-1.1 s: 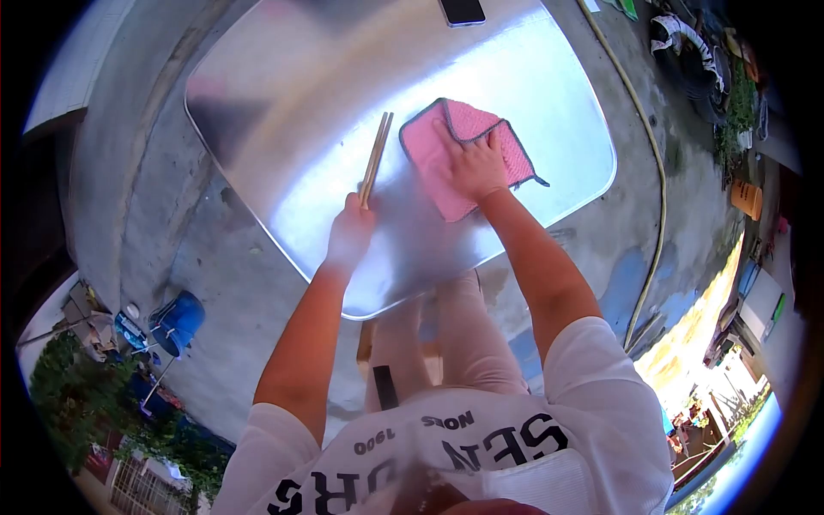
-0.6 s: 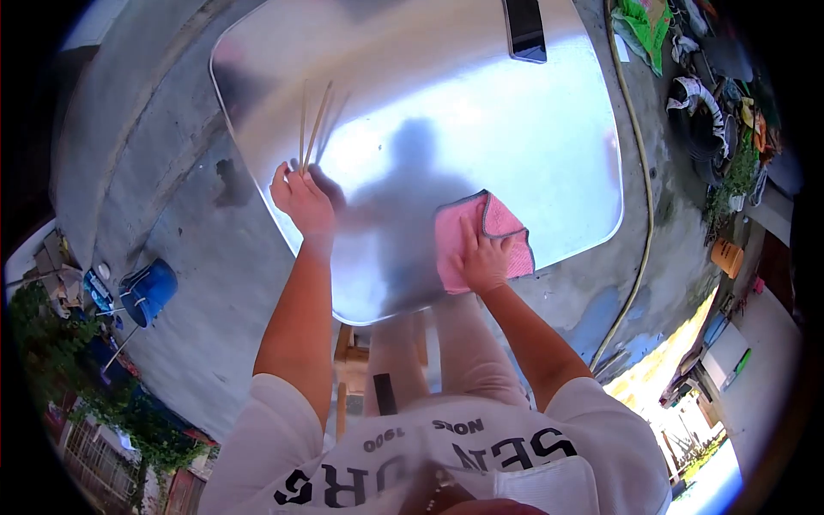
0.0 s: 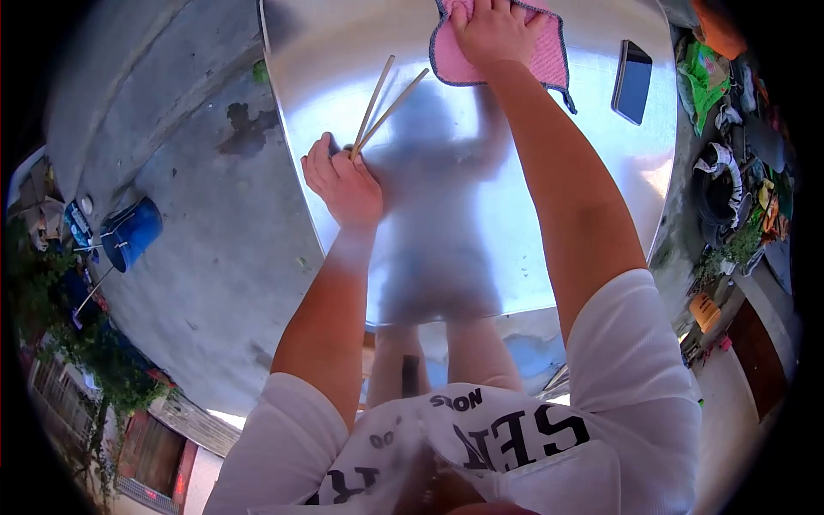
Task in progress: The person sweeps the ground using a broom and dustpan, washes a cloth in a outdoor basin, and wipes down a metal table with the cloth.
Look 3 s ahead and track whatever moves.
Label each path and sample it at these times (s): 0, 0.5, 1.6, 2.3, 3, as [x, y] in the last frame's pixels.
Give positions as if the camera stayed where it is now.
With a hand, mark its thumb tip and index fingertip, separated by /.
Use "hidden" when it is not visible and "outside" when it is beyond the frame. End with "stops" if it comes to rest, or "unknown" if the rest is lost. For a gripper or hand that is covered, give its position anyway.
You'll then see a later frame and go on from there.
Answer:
pink cloth with gray trim: [500, 42] [475, 250] [476, 190] [497, 1] [564, 266]
right hand: [462, 9]/outside [450, 250]/[460, 212] [449, 196]/[468, 148] outside [553, 258]/[584, 242]

